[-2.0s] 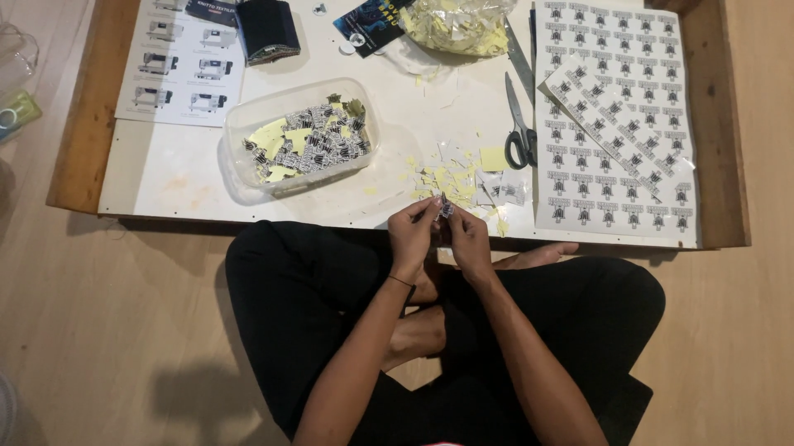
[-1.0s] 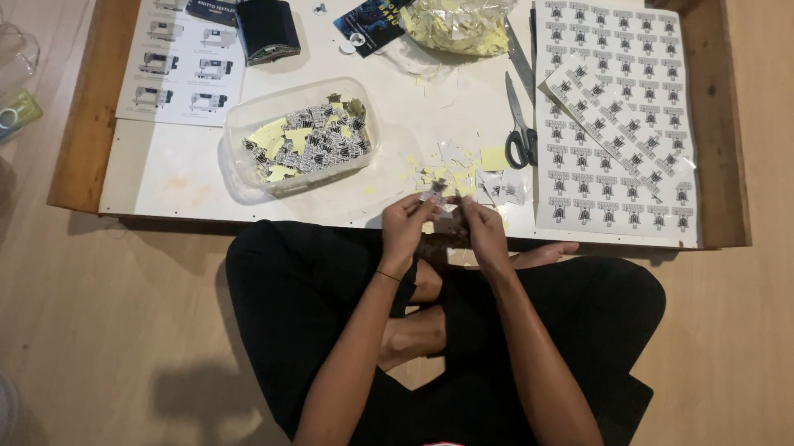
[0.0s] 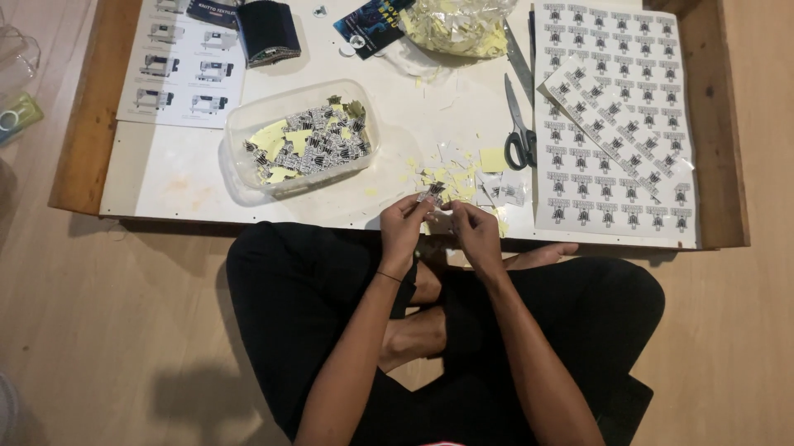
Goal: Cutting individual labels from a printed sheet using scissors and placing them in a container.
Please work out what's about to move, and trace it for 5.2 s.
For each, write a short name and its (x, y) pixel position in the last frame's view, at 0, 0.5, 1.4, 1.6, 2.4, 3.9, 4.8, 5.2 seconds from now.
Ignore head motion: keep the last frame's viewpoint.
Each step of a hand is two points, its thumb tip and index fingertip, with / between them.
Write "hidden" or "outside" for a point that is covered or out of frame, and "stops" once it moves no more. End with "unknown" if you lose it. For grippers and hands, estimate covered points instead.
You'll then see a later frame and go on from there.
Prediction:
small black thread snips: (452, 211) (472, 202) (466, 206) (442, 215) stops
right hand: (455, 204)/(443, 217) (462, 202)/(460, 207) (476, 196)/(455, 206) (448, 213)/(431, 212) (440, 213)/(429, 219) (441, 218)/(430, 219) (441, 215)/(432, 211) (444, 216)/(435, 211)

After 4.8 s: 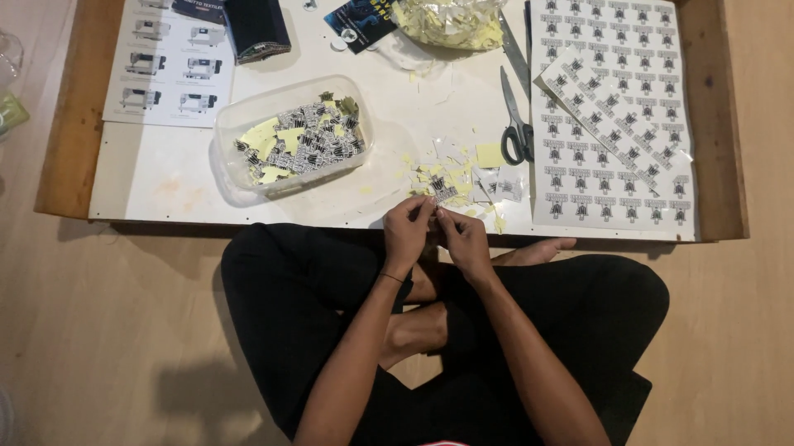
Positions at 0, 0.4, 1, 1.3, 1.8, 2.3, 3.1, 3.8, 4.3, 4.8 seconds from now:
small black thread snips: (439, 216) (439, 213) (466, 205) (444, 212) stops
right hand: (436, 213)/(427, 209) (439, 213)/(430, 209) (450, 202)/(450, 204) (447, 206)/(434, 214) (439, 209)/(426, 219) (438, 206)/(425, 221) (444, 211)/(435, 228) (441, 210)/(432, 223) (448, 207)/(433, 222) (450, 208)/(436, 214)

